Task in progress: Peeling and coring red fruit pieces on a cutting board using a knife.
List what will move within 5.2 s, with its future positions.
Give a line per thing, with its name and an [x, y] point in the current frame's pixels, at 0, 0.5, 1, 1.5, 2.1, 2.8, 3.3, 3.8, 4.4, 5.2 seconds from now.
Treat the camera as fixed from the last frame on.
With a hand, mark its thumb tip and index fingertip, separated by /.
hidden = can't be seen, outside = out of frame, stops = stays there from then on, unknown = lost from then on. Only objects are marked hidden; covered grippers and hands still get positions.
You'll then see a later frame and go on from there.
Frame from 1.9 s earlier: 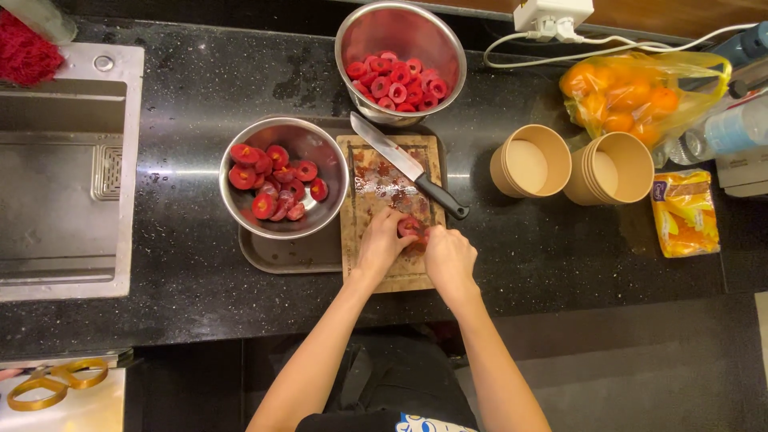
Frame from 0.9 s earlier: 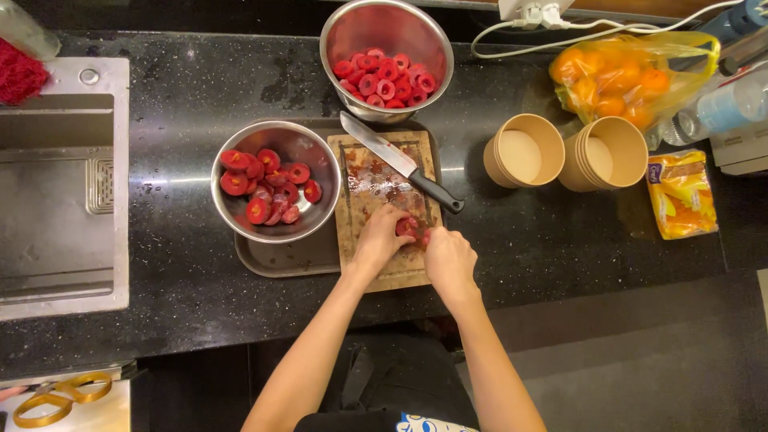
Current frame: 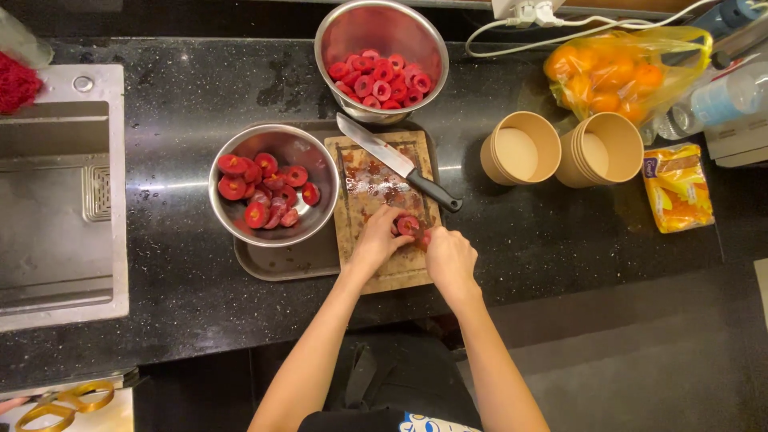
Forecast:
red-handled paring knife: [426, 238] [426, 239] [441, 243] [426, 242] [409, 241] [409, 241] [409, 241] [409, 241] [418, 245] [418, 252]
red plum half: [407, 224] [409, 223] [402, 224] [407, 248] [507, 323] outside [540, 334] [401, 176] [413, 182] [429, 191]
left hand: [412, 241]/[405, 213] [416, 238]/[404, 217] [409, 239]/[394, 219] [409, 264]/[401, 237] [485, 315]/[490, 303] [539, 351]/[538, 353] [437, 311]/[439, 302] [318, 191]/[317, 172] [405, 205]/[391, 175] [323, 207]/[327, 185]
right hand: [432, 241]/[430, 237] [433, 241]/[432, 240] [445, 245]/[444, 236] [427, 241]/[409, 235] [493, 323]/[494, 297] outside/[704, 431] [513, 329]/[530, 296] [392, 182]/[406, 154] [427, 259]/[435, 245] [425, 266]/[431, 245]

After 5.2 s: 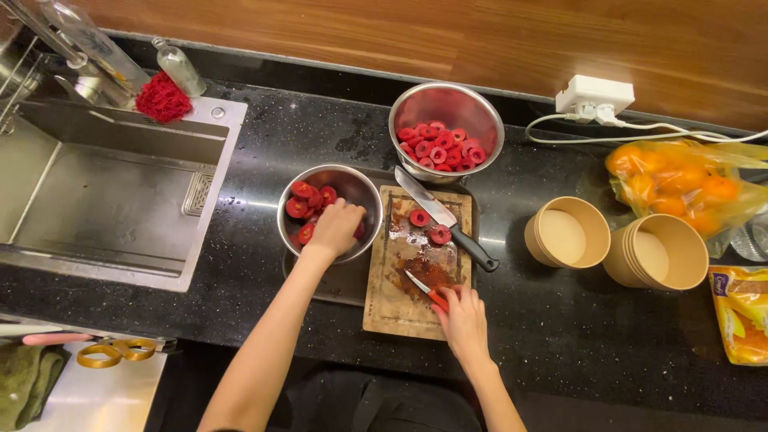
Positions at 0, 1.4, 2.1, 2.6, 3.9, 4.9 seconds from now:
red-handled paring knife: [431, 293] [454, 291] [446, 285] [444, 287] [453, 292] [458, 293]
red plum half: hidden [427, 272] [427, 271] [428, 270] [435, 275] [441, 277]
left hand: [353, 232]/[361, 214] [430, 285]/[426, 260] [432, 283]/[424, 261] [434, 283]/[423, 266] [440, 289]/[427, 267] [445, 291]/[434, 267]
right hand: [434, 306]/[444, 287] [457, 299]/[454, 282] [448, 286]/[450, 287] [449, 288]/[449, 287] [459, 293]/[458, 293] [465, 296]/[462, 294]

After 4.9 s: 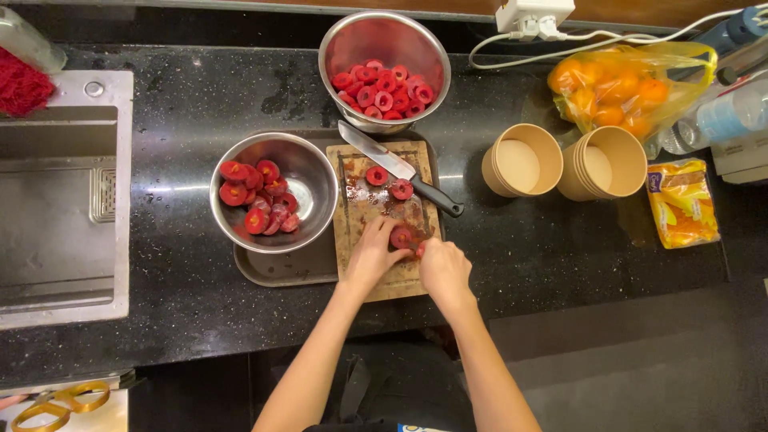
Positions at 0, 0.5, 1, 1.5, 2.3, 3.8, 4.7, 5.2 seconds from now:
red-handled paring knife: [420, 250] [418, 247] [472, 240] outside outside [692, 320] [548, 250] [548, 262]
red plum half: [401, 238] [402, 234] [407, 228] outside outside [589, 302] [467, 221] [467, 221]
left hand: [407, 251]/[391, 229] [407, 247]/[397, 225] [416, 237]/[402, 218] outside outside [476, 266]/[479, 280] [477, 274]/[473, 268] [529, 286]/[534, 294]
right hand: [428, 253]/[424, 251] [427, 253]/[422, 250] [463, 247]/[463, 235] outside outside [611, 313]/[601, 288] [521, 264]/[529, 246] [603, 267]/[591, 257]

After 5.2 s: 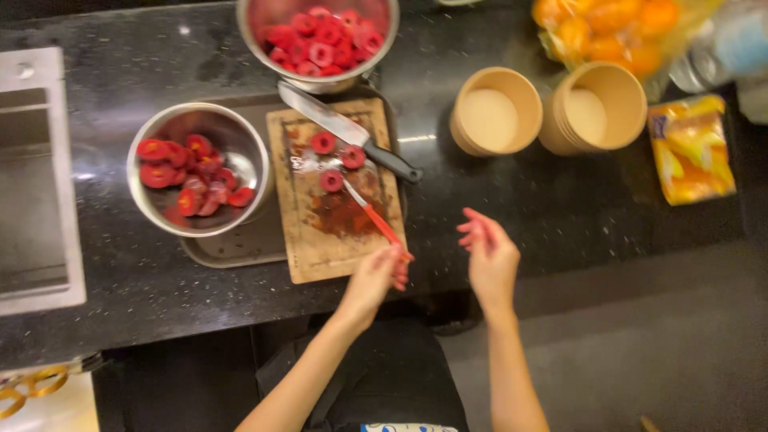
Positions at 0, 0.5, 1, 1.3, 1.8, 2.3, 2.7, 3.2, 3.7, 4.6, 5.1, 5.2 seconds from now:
red-handled paring knife: [373, 215] [373, 215] [360, 215] [376, 229] [376, 232] [337, 236] [339, 228] [332, 222] stops
red plum half: hidden hidden hidden hidden [226, 197] [331, 211] [331, 210] [334, 209] [335, 208] [337, 207] [342, 203] [342, 202]
left hand: [394, 247]/[406, 257] [485, 330]/[466, 316] [190, 186]/[185, 180] [204, 197]/[180, 171] [251, 211]/[228, 193] [341, 224]/[326, 198] [338, 223]/[327, 196] [342, 222]/[329, 197] [346, 219]/[329, 199] [343, 221]/[335, 197] [348, 216]/[329, 198] [349, 218]/[328, 198]
right hand: [475, 224]/[468, 211] [509, 263]/[505, 248] [381, 223]/[388, 213] [396, 237]/[406, 224] [398, 234]/[400, 232] [361, 233]/[365, 223] [366, 227]/[364, 211] [360, 219]/[359, 215] [355, 212]/[367, 219] stops

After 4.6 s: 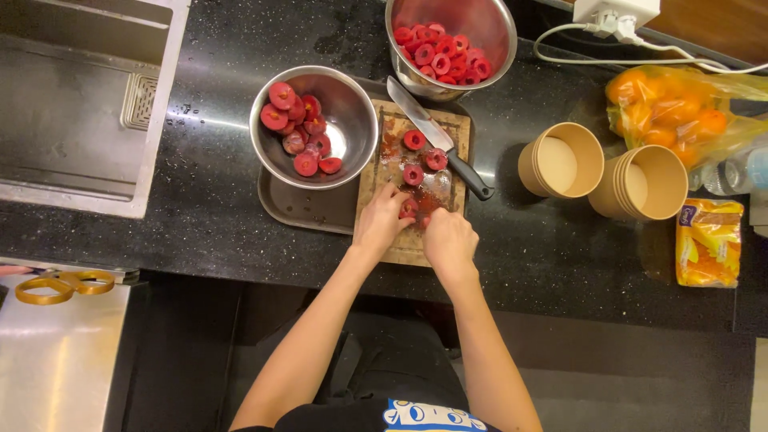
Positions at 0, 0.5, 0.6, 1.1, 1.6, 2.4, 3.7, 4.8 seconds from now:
red-handled paring knife: [427, 221] [426, 222] [427, 222] [429, 219] [429, 219] [428, 222] [430, 221] [463, 244]
red plum half: [408, 209] [412, 206] [413, 205] [411, 207] [413, 206] [415, 207] [419, 206] [428, 280]
left hand: [410, 224]/[409, 199] [414, 220]/[401, 199] [415, 222]/[401, 198] [412, 223]/[412, 195] [418, 222]/[405, 197] [419, 222]/[408, 197] [422, 223]/[408, 199] [414, 298]/[427, 274]
right hand: [429, 219]/[438, 227] [429, 221]/[438, 230] [428, 219]/[437, 228] [433, 219]/[439, 226] [431, 218]/[438, 227] [436, 224]/[438, 229] [435, 221]/[439, 228] [460, 277]/[423, 257]

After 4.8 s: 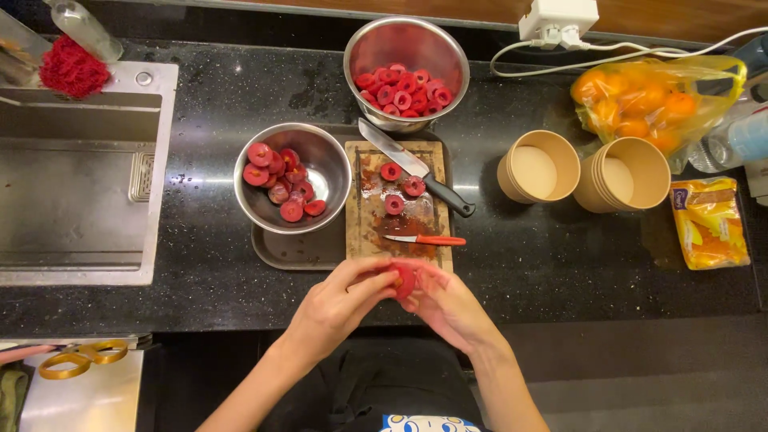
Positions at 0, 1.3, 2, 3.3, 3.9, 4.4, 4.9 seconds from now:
red-handled paring knife: [426, 240] [426, 240] [426, 240] [441, 250] [520, 237] [458, 241] [397, 246]
red plum half: [402, 281] [430, 263] [415, 203] stops
red plum half: hidden hidden hidden [366, 232] [410, 235] [386, 236] [374, 238]
left hand: [385, 297]/[391, 271] [366, 259]/[379, 266] [492, 341]/[492, 338] [378, 249]/[373, 216] [419, 245]/[411, 216] [392, 249]/[385, 224] [375, 250]/[372, 224]
right hand: [427, 272]/[395, 260] [416, 278]/[411, 262] [452, 221]/[468, 202] [439, 251]/[438, 244] [490, 243]/[481, 248] [456, 240]/[457, 235] [412, 256]/[408, 239]

